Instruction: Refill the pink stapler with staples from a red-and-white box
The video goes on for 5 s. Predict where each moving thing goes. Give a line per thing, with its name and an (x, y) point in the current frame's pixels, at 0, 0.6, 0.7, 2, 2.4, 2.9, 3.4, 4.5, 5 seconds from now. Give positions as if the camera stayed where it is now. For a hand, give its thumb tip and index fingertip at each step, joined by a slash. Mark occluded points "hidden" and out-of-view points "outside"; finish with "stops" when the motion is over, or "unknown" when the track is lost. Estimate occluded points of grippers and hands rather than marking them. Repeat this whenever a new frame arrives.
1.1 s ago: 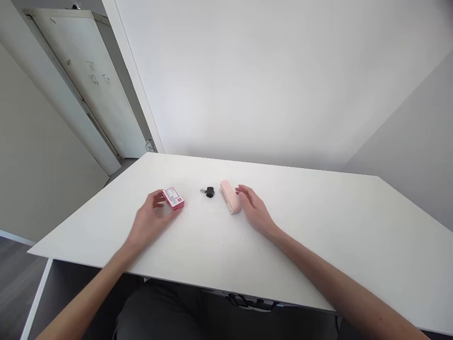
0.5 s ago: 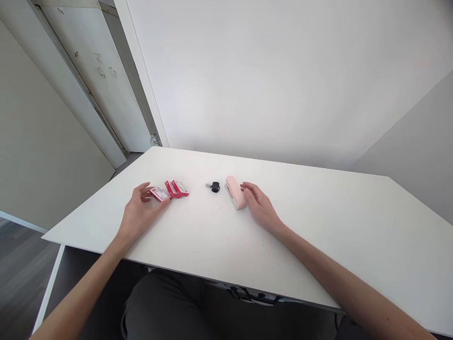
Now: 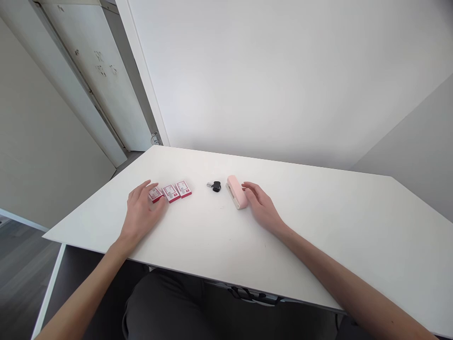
pink stapler: (237, 192) (237, 192) (237, 192) (237, 192) (236, 191) (236, 191) (237, 194) (239, 198) (238, 201)
red-and-white staple box: (155, 195) (149, 192) (146, 193) (150, 194) stops
red-and-white staple box: (171, 193) (163, 187) (161, 186) (163, 189) stops
red-and-white staple box: (183, 189) (177, 184) (174, 185) stops
small black staple remover: (215, 186) (215, 186) (215, 186) (197, 174) (181, 174) stops
left hand: (164, 197)/(158, 185) (183, 198)/(178, 183) (182, 198)/(175, 183) (201, 182)/(200, 174) (195, 183)/(185, 168) (213, 192)/(213, 175) (229, 197)/(227, 177) (233, 199)/(228, 191) (232, 202)/(231, 191)
right hand: (247, 189)/(242, 184) (247, 190)/(242, 185) (247, 190)/(242, 185) (247, 190)/(241, 184) (245, 192)/(241, 185) (241, 198)/(238, 189) (241, 198)/(241, 194) (239, 199)/(239, 198) (235, 206)/(235, 198)

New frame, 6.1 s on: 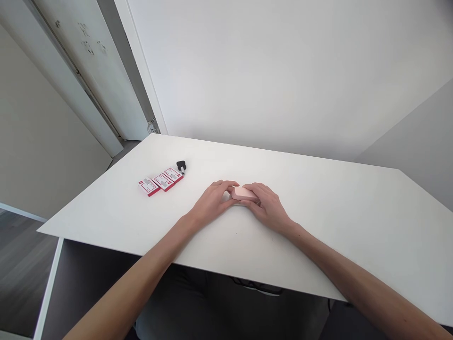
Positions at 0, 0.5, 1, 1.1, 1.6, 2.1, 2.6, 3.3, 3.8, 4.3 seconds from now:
pink stapler: (244, 195) (245, 195) (245, 195) (245, 195) (245, 195) (251, 192) (258, 189) (258, 191) (262, 190) (262, 191)
left hand: (242, 200)/(240, 188) (241, 202)/(239, 193) (241, 201)/(240, 195) (241, 201)/(240, 195) (240, 202)/(240, 194) (239, 200)/(238, 194) (239, 201)/(239, 193) (250, 192)/(247, 193) (253, 199)/(249, 195) (248, 197)/(253, 199)
right hand: (242, 200)/(241, 194) (243, 198)/(243, 194) (242, 198)/(243, 193) (242, 198)/(243, 193) (242, 198)/(243, 195) (248, 193)/(248, 185) (262, 178)/(256, 179) (261, 179)/(252, 181) (269, 174)/(259, 177) (268, 175)/(257, 178)

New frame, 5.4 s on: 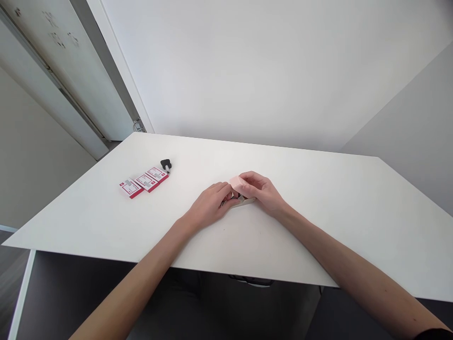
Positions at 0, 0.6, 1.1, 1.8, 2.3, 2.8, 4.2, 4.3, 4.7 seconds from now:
pink stapler: (241, 191) (240, 191) (241, 192) (243, 184) (236, 174) stops
red-and-white staple box: (157, 175) (157, 175) (157, 175) (157, 175) (157, 175) (157, 175) (222, 194) stops
strip of metal staples: hidden hidden hidden (210, 179) (219, 178) (230, 189) (228, 199) (227, 202) (232, 203)
left hand: (238, 200)/(234, 201) (238, 199)/(237, 201) (237, 195)/(233, 198) (212, 167)/(211, 177) (218, 172)/(217, 173) (232, 185)/(233, 179) (231, 208)/(224, 182) (231, 208)/(224, 182) (223, 189)/(225, 182)
right hand: (241, 185)/(237, 184) (243, 187)/(236, 184) (245, 184)/(237, 184) (244, 176)/(242, 173) (240, 182)/(238, 160) (232, 193)/(226, 187) (228, 208)/(223, 202) (226, 210)/(220, 206) (231, 209)/(223, 206)

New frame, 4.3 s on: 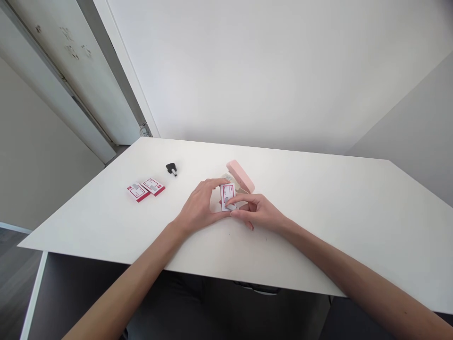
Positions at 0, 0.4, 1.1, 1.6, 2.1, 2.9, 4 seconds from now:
red-and-white staple box: (227, 196) (228, 199) (218, 189) (223, 191) (222, 188) (227, 189) (229, 193)
left hand: (236, 212)/(229, 186) (228, 193)/(230, 186) (211, 177)/(214, 182) (218, 188)/(216, 184) (217, 184)/(213, 182) (220, 186)/(217, 184) (225, 195)/(230, 178)
right hand: (231, 214)/(225, 210) (237, 213)/(228, 210) (238, 212)/(229, 208) (236, 202)/(230, 197) (234, 199)/(234, 196) (236, 198)/(241, 193) (236, 196)/(237, 190)

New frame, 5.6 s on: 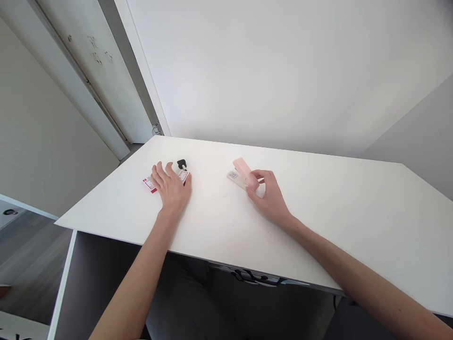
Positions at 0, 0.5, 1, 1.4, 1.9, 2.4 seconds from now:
pink stapler: (244, 176) (243, 177) (234, 184) (199, 160) (184, 159) (185, 162)
red-and-white staple box: (183, 177) (173, 180) stops
left hand: (189, 175)/(173, 163) (205, 177)/(204, 164) (221, 189)/(238, 174) (212, 183)/(221, 167) (206, 180)/(205, 164) (212, 193)/(216, 201)
right hand: (250, 188)/(252, 176) (247, 186)/(248, 177) (240, 195)/(236, 183) (241, 195)/(236, 183) (243, 196)/(236, 187) (243, 196)/(237, 197)

